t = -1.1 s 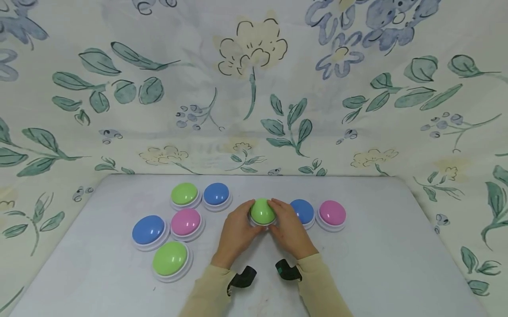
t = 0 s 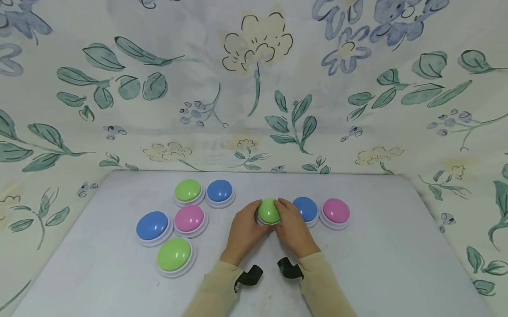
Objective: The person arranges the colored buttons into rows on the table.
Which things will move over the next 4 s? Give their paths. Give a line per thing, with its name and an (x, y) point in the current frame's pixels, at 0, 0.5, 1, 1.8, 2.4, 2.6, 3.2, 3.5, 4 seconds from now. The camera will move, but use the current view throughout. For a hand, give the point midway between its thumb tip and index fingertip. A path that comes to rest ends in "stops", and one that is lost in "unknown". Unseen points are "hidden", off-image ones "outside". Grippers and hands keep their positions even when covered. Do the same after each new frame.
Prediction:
left hand: (254, 211) (255, 212) (255, 211) (241, 202) (212, 208) (201, 211) (172, 225) (165, 231) (161, 238)
right hand: (262, 211) (264, 211) (263, 210) (255, 209) (233, 216) (226, 217) (198, 228) (188, 233) (182, 239)

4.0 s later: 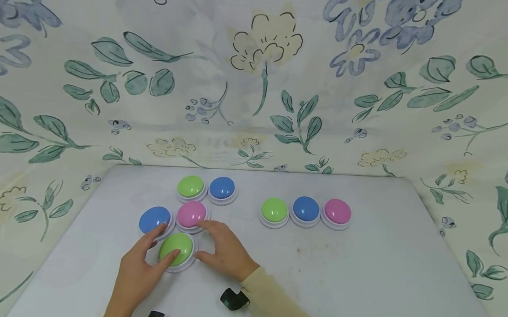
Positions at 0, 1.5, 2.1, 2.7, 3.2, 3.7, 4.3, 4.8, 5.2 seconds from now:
green button with white base: (177, 251) (178, 251) (178, 250) (181, 245) (186, 241) (192, 234) (203, 224) (215, 216) (222, 213)
left hand: (164, 234) (169, 249) (167, 248) (168, 243) (171, 240) (177, 233) (187, 223) (198, 216) (205, 214)
right hand: (185, 235) (178, 246) (178, 245) (181, 241) (185, 236) (191, 230) (201, 221) (211, 215) (218, 212)

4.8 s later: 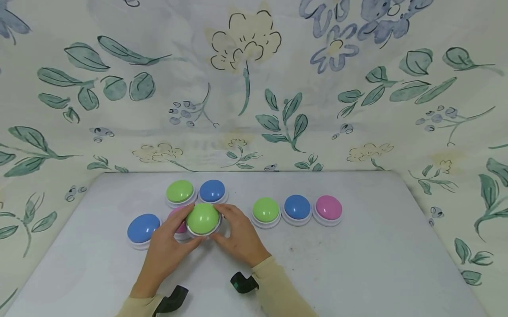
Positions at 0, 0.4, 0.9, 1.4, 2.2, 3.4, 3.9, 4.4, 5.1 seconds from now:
green button with white base: (203, 220) (210, 217) (220, 213) (226, 212) (228, 212) (231, 214) stops
left hand: (187, 221) (195, 218) (205, 214) (211, 213) (213, 213) (215, 215) (213, 214) (204, 210) (195, 197)
right hand: (201, 219) (207, 216) (216, 212) (222, 211) (223, 211) (223, 213) (222, 210) (218, 206) (211, 193)

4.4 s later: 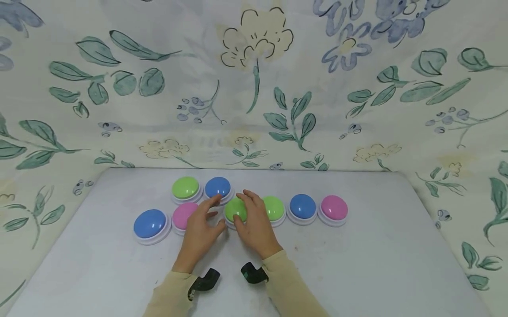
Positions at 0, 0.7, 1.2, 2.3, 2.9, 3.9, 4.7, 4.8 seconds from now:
blue button with white base: (217, 189) (217, 189) (217, 189) (218, 189) (217, 186) (217, 185) (234, 201) (237, 203)
left hand: (210, 207) (201, 194) (198, 188) (202, 189) (202, 187) (199, 186) (215, 202) (218, 204)
right hand: (224, 203) (217, 191) (213, 184) (211, 188) (209, 185) (210, 184) (227, 200) (230, 203)

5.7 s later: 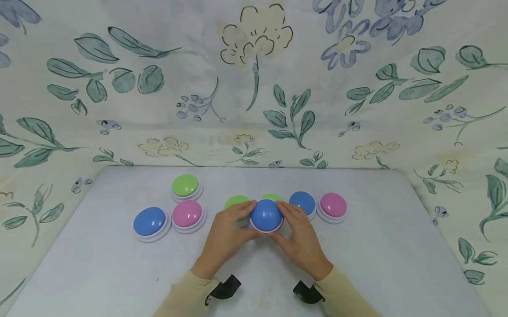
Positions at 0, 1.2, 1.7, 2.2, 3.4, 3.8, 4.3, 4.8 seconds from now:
blue button with white base: (266, 217) (310, 230) (322, 236) (331, 239) (342, 241) stops
left hand: (247, 216) (291, 227) (303, 233) (312, 237) (323, 240) (324, 240) (323, 239) (312, 237)
right hand: (258, 217) (303, 230) (314, 235) (323, 239) (333, 240) (335, 240) (335, 238) (335, 232)

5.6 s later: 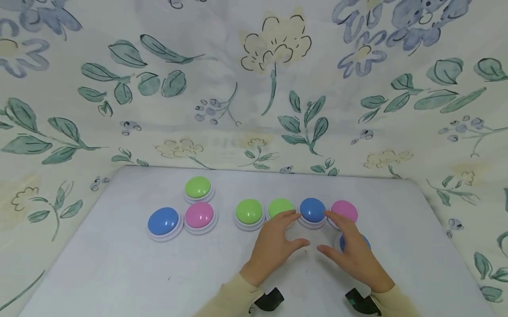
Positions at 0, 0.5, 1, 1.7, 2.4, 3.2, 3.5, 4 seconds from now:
left hand: (291, 226) (256, 216) (220, 204) (191, 200) (187, 208) (188, 215) stops
right hand: (307, 229) (280, 223) (247, 219) (212, 215) (198, 215) stops

